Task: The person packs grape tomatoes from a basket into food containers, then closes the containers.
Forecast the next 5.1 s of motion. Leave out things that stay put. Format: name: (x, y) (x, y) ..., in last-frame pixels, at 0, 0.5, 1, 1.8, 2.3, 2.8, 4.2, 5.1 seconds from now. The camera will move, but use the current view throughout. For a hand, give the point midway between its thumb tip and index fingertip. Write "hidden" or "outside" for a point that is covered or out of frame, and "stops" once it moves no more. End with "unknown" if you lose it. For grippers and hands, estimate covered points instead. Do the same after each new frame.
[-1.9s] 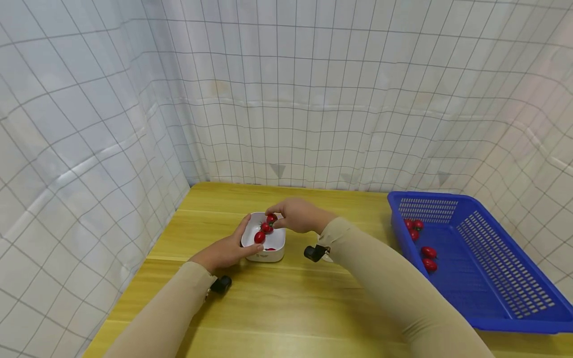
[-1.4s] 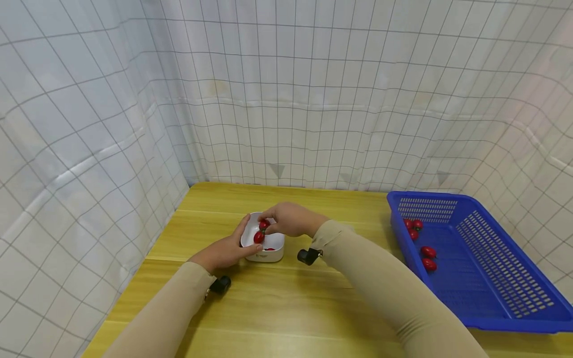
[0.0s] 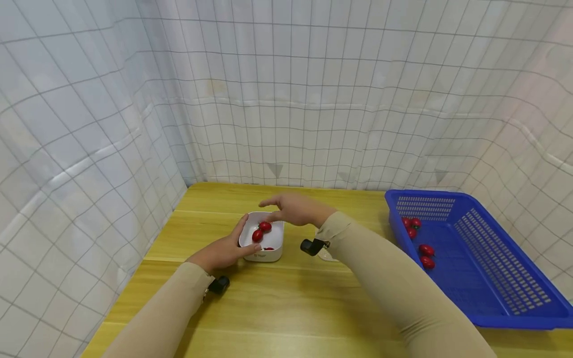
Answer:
right hand: (254, 213) (318, 185) (394, 206) (416, 242) (416, 248) (416, 249) (415, 249) (418, 244)

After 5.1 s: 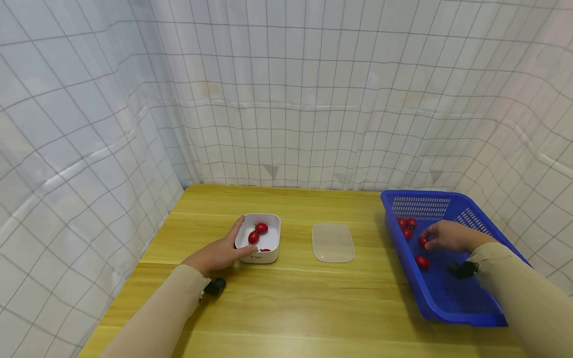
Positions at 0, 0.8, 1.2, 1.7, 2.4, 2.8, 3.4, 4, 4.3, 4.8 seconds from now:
red grape tomato: (424, 242) (367, 192) (318, 201) (277, 213) (263, 219) (261, 221) (258, 223) (257, 243) stops
right hand: (414, 244) (354, 194) (307, 202) (266, 216) (253, 223) (250, 224) (247, 226) (242, 229) (251, 218) (333, 194)

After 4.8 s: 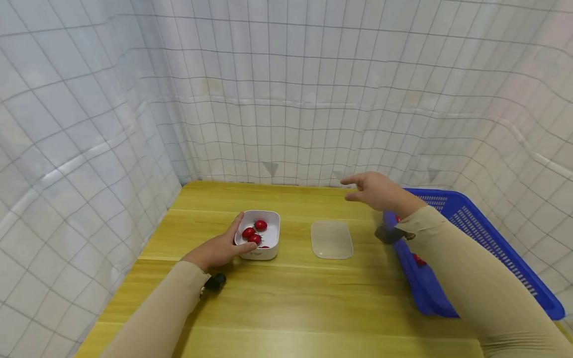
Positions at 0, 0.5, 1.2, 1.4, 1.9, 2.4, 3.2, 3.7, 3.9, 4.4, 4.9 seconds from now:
red grape tomato: (419, 260) (419, 260) (419, 260) (421, 258) (419, 258) (419, 258) (420, 255) (419, 221) (403, 208) (323, 202) (280, 211)
right hand: (332, 192) (399, 234) (407, 257) (407, 257) (408, 259) (407, 259) (409, 257) (404, 221) (388, 208) (312, 203) (269, 214)

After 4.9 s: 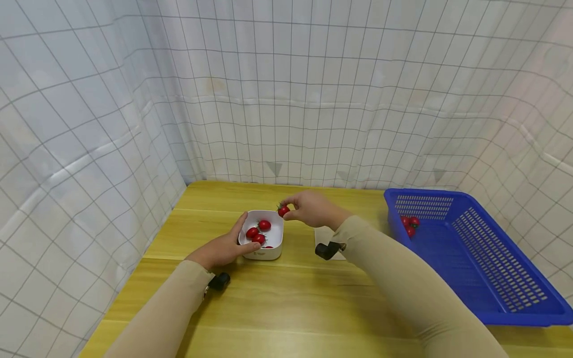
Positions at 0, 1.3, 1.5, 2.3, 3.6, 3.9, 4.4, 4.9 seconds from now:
red grape tomato: (283, 211) (266, 222) (265, 223) (263, 226) (271, 242) stops
right hand: (272, 214) (255, 224) (253, 224) (251, 226) (324, 173) (381, 183) (406, 213) (405, 221)

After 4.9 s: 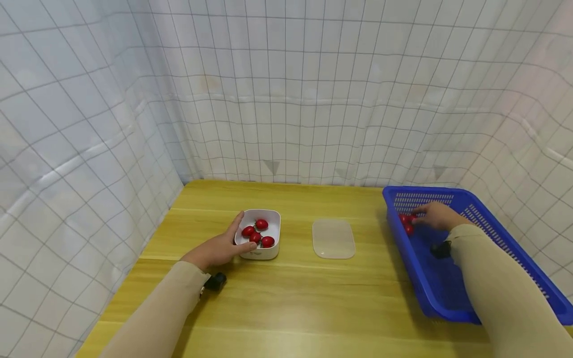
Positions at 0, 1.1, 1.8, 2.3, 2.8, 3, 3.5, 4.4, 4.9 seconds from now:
red grape tomato: (413, 219) (421, 224) (421, 224) (421, 224) (421, 224) (423, 218) (403, 185) (303, 195) (273, 210)
right hand: (404, 219) (412, 226) (412, 227) (412, 227) (411, 226) (413, 220) (389, 188) (290, 196) (261, 211)

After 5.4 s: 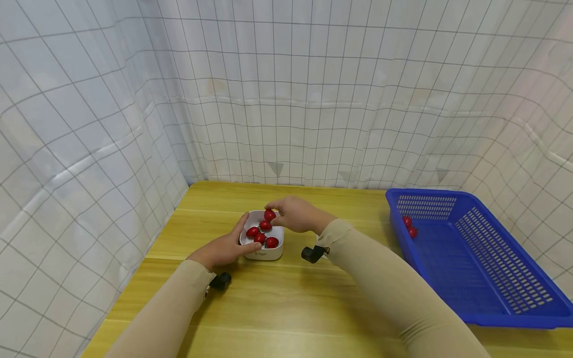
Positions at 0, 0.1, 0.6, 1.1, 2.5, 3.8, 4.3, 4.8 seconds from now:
red grape tomato: (269, 215) (269, 216) (266, 218) (276, 232) stops
right hand: (258, 216) (257, 216) (255, 218) (255, 218) (312, 176) (401, 229) stops

